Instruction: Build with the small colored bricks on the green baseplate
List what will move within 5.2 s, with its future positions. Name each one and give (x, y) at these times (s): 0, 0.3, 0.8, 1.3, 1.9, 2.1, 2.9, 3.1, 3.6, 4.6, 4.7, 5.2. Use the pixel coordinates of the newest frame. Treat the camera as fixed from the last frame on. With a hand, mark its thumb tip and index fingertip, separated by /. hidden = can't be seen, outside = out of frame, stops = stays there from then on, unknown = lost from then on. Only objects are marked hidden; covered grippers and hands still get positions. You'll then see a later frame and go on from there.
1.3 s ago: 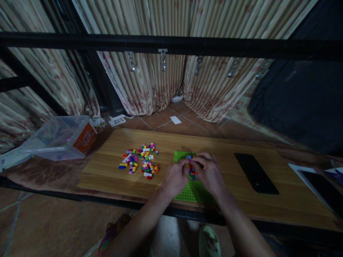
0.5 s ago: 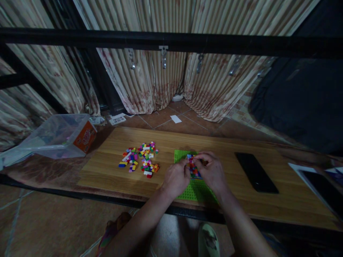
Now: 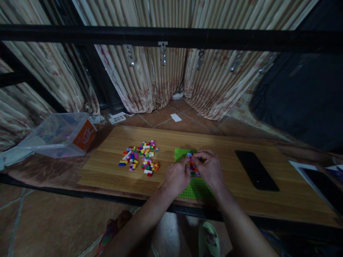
left hand: (187, 166)/(190, 160) (188, 167)/(191, 161) (180, 163)/(186, 159) (183, 161)/(186, 160) (188, 161)/(188, 160) (189, 162)/(188, 162) (189, 159)/(188, 163) (188, 156)/(188, 164) (189, 156)/(188, 163) (147, 139)/(151, 146) (144, 139)/(147, 147) (143, 141)/(147, 147)
right hand: (194, 157)/(192, 158) (194, 157)/(192, 159) (196, 155)/(194, 157) (200, 154)/(197, 156) (202, 154)/(198, 156) (202, 154)/(198, 157) (201, 155)/(198, 157) (201, 155)/(198, 157) (200, 156)/(197, 158) (160, 180)/(156, 179) (154, 182)/(150, 180) (149, 176)/(148, 174)

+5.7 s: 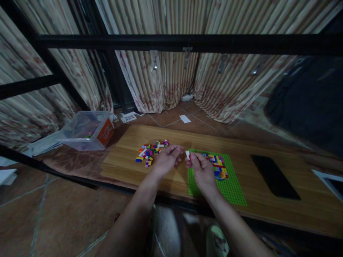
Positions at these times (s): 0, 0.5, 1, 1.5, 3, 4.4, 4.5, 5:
white brick: (188, 153) (195, 151) (198, 156) (195, 160) hidden hidden hidden hidden
small red brick: hidden (199, 155) (205, 156) (210, 158) (205, 160) (207, 158) stops
left hand: (184, 148)/(185, 151) (200, 153)/(198, 156) (200, 155)/(200, 159) (196, 161)/(198, 161) (201, 165)/(206, 163) (199, 168)/(203, 163) (199, 168)/(203, 163) (199, 167)/(205, 158)
right hand: (191, 155)/(186, 156) (201, 155)/(196, 158) (208, 155)/(204, 158) (213, 159)/(210, 157) (210, 161)/(204, 165) (210, 164)/(206, 166) (210, 163)/(207, 167) (212, 160)/(211, 162)

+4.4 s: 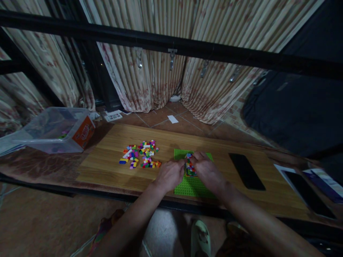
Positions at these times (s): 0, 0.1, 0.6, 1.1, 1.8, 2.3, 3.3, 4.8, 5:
white brick: hidden hidden hidden hidden (182, 160) (184, 164) (191, 165) (192, 168) (192, 168)
left hand: (184, 168)/(188, 163) (184, 167)/(188, 162) (184, 167)/(190, 158) (185, 169)/(191, 163) (182, 162)/(186, 157) (186, 168)/(188, 162) (196, 168)/(192, 165) (194, 163)/(187, 167) (195, 164)/(187, 167)
right hand: (194, 163)/(191, 165) (194, 162)/(191, 167) (196, 160)/(195, 161) (194, 161)/(193, 162) (210, 161)/(209, 162) (208, 160)/(205, 162) (192, 172)/(191, 162) (197, 175)/(197, 160) (197, 178)/(196, 161)

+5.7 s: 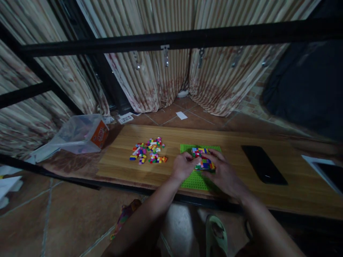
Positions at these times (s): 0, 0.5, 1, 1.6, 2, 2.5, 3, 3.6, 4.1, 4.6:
small orange brick: (165, 158) (165, 159) (165, 159) (189, 156) (197, 157) (194, 157) (192, 159) (191, 161) (193, 158) (195, 157)
left hand: (200, 158)/(194, 163) (167, 157)/(171, 156) (162, 164)/(169, 163) (191, 159)/(192, 157) (199, 159)/(199, 158) (197, 158)/(196, 160) (192, 160)/(192, 160) (190, 164)/(192, 161) (192, 161)/(193, 160) (196, 158)/(197, 157)
right hand: (203, 171)/(201, 156) (204, 168)/(202, 157) (204, 168)/(202, 157) (200, 162)/(197, 154) (201, 160)/(197, 156) (206, 157)/(202, 158) (200, 167)/(199, 168) (200, 168)/(199, 169) (203, 165)/(200, 163) (204, 158)/(200, 158)

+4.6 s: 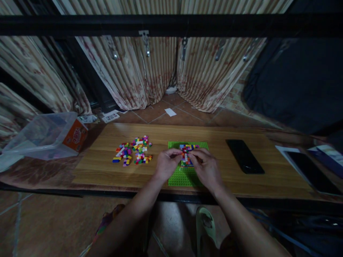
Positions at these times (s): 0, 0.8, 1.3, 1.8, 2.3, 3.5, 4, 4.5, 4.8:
small orange-yellow brick: hidden hidden (150, 158) (150, 158) (150, 158) hidden (178, 157) stops
left hand: (183, 156)/(184, 154) (178, 157)/(183, 155) (181, 161)/(185, 159) (181, 163)/(185, 160) (178, 164)/(182, 158) (166, 156)/(167, 155) (180, 154)/(178, 156) (180, 156)/(179, 160) (178, 155)/(179, 157)
right hand: (190, 155)/(187, 156) (186, 155)/(182, 155) (187, 154)/(183, 153) (187, 152)/(185, 154) (187, 152)/(185, 154) (190, 149)/(187, 150) (181, 157)/(175, 155) (181, 157)/(176, 154) (183, 155)/(179, 152)

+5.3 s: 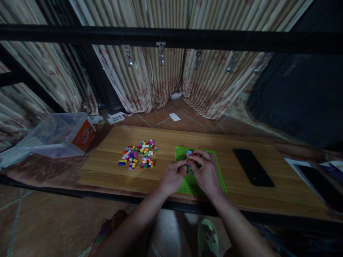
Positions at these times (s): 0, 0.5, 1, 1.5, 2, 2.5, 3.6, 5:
left hand: (186, 168)/(190, 162) (187, 169)/(191, 162) (187, 168)/(191, 163) (184, 166)/(187, 163) (190, 161)/(189, 168) (185, 161)/(188, 164) (188, 169)/(194, 165) (190, 174)/(193, 165)
right hand: (191, 160)/(187, 158) (196, 163)/(188, 160) (198, 165)/(188, 161) (200, 162)/(193, 158) (189, 166)/(186, 163) (194, 164)/(191, 162) stops

